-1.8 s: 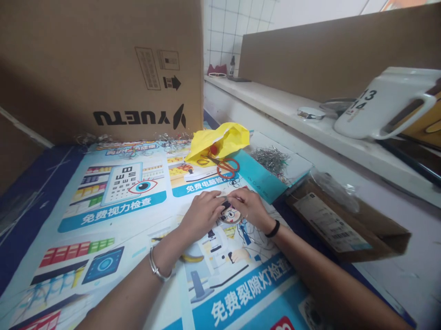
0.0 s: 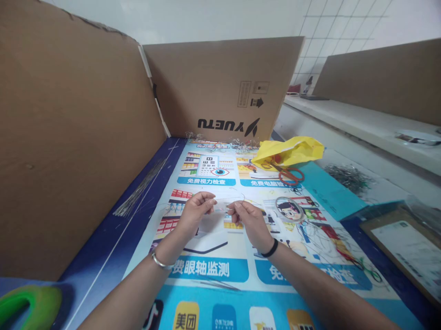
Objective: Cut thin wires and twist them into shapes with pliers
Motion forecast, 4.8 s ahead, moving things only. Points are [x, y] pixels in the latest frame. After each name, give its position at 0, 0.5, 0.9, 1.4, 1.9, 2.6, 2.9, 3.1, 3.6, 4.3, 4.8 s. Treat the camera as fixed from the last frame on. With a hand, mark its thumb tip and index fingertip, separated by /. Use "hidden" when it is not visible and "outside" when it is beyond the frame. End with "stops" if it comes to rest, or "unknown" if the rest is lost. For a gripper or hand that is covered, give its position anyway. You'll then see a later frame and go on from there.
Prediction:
yellow-handled needle-nose pliers: [228, 213] [228, 213] [228, 213] [228, 213] [228, 213] [228, 213] [228, 213] [228, 213] [228, 213] [236, 212] [238, 205]
thin silver wire: [222, 203] [223, 204] [223, 206] [224, 207] [224, 206] [224, 205] [226, 204] [226, 204] [224, 206] [219, 206] [226, 190]
left hand: [216, 200]/[215, 198] [217, 201]/[216, 203] [217, 201]/[218, 205] [220, 203]/[225, 207] [218, 201]/[221, 200] [217, 199]/[219, 200] [217, 200]/[220, 200] [216, 199]/[220, 198] [217, 200]/[221, 203] [217, 200]/[219, 202] [226, 187]/[227, 191]
right hand: [237, 203]/[229, 209] [236, 204]/[229, 208] [237, 205]/[229, 209] [237, 205]/[229, 208] [236, 205]/[229, 209] [238, 204]/[231, 207] [243, 200]/[235, 203] [241, 200]/[234, 204] [232, 208]/[226, 214] [244, 218]/[240, 213] [237, 205]/[236, 213]

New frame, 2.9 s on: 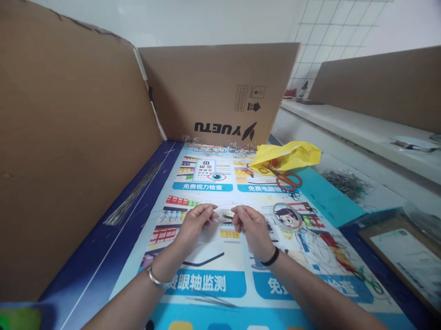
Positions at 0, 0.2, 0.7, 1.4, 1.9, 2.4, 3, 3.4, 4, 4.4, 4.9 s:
yellow-handled needle-nose pliers: [228, 218] [228, 218] [228, 218] [233, 220] [235, 215] [234, 214] [234, 214] [235, 214] stops
thin silver wire: [223, 213] [222, 213] [220, 215] [215, 214] [223, 198] [226, 203] [226, 205] [225, 205] [226, 210] [226, 210] [224, 206]
left hand: [213, 208]/[217, 208] [212, 207]/[216, 206] [213, 208]/[217, 212] [214, 209]/[215, 210] [223, 195]/[224, 198] [226, 202]/[227, 206] [227, 204]/[228, 208] [226, 204]/[227, 209] [225, 206]/[224, 213] stops
right hand: [240, 209]/[232, 212] [238, 209]/[231, 212] [228, 217]/[222, 223] [241, 226]/[237, 221] [233, 214]/[233, 222] [236, 215]/[232, 225] [236, 215]/[233, 226] [235, 215]/[234, 226] [236, 217]/[238, 217] stops

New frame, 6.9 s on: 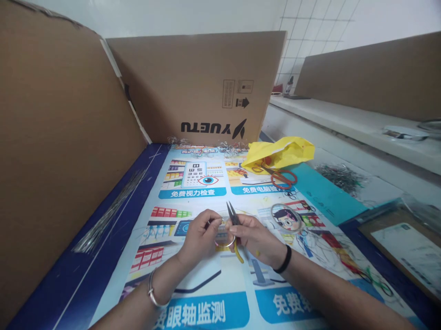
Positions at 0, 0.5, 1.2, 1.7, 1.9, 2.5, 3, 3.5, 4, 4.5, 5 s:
left hand: [219, 220]/[220, 224] [216, 218]/[216, 223] [219, 223]/[221, 227] [223, 219]/[223, 219] [222, 220]/[224, 221] [219, 220]/[219, 224] [212, 223]/[215, 227] [212, 223]/[214, 229] [213, 225]/[213, 232] [214, 225]/[215, 230] [214, 223]/[216, 227]
right hand: [231, 229]/[227, 228] [233, 226]/[231, 226] [232, 231]/[228, 232] [235, 224]/[233, 223] [233, 224]/[232, 226] [231, 224]/[231, 227] [241, 221]/[237, 219] [241, 223]/[237, 220] [241, 225]/[239, 225] stops

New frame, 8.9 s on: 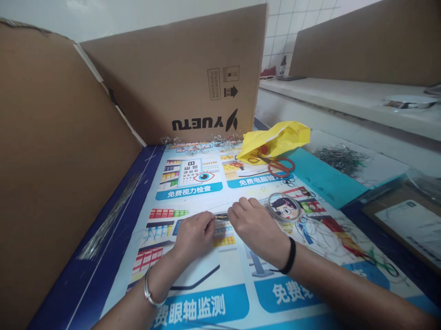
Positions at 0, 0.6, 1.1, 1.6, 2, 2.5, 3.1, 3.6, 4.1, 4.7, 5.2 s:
thin silver wire: [218, 226] [218, 227] [218, 227] [218, 226] [214, 217] [214, 217] [217, 221] [219, 222] [220, 224] [218, 222] [217, 221]
left hand: [210, 221]/[213, 224] [211, 221]/[213, 226] [211, 223]/[212, 230] [210, 221]/[212, 227] [206, 214]/[208, 216] [209, 212]/[209, 218] [213, 216]/[214, 220] [213, 217]/[216, 221] [209, 217]/[213, 217] [218, 218]/[214, 227] [219, 218]/[212, 228]
right hand: [237, 217]/[235, 218] [236, 218]/[236, 220] [237, 219]/[237, 222] [238, 218]/[236, 219] [229, 214]/[230, 215] [229, 217]/[229, 217] [229, 218]/[229, 218] [229, 218]/[231, 221] [229, 216]/[231, 218] [229, 217]/[229, 219] [227, 220]/[231, 223]

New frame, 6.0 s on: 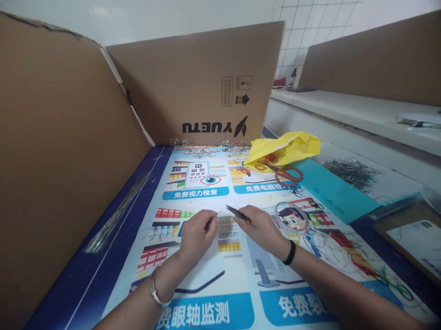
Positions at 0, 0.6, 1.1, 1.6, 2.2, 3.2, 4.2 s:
yellow-handled needle-nose pliers: [240, 215] [242, 215] [243, 216] [238, 221] stops
thin silver wire: [223, 222] [229, 225] [230, 225] [223, 215] [222, 214] [220, 210] [222, 212]
left hand: [213, 219]/[217, 219] [224, 220]/[227, 227] [224, 219]/[227, 226] [218, 215]/[221, 219] [222, 218]/[224, 225] stops
right hand: [238, 217]/[240, 221] [236, 219]/[241, 225] [238, 216]/[239, 220] [235, 224]/[236, 226] [233, 226]/[234, 229] [231, 227]/[234, 233] [230, 229]/[237, 235]

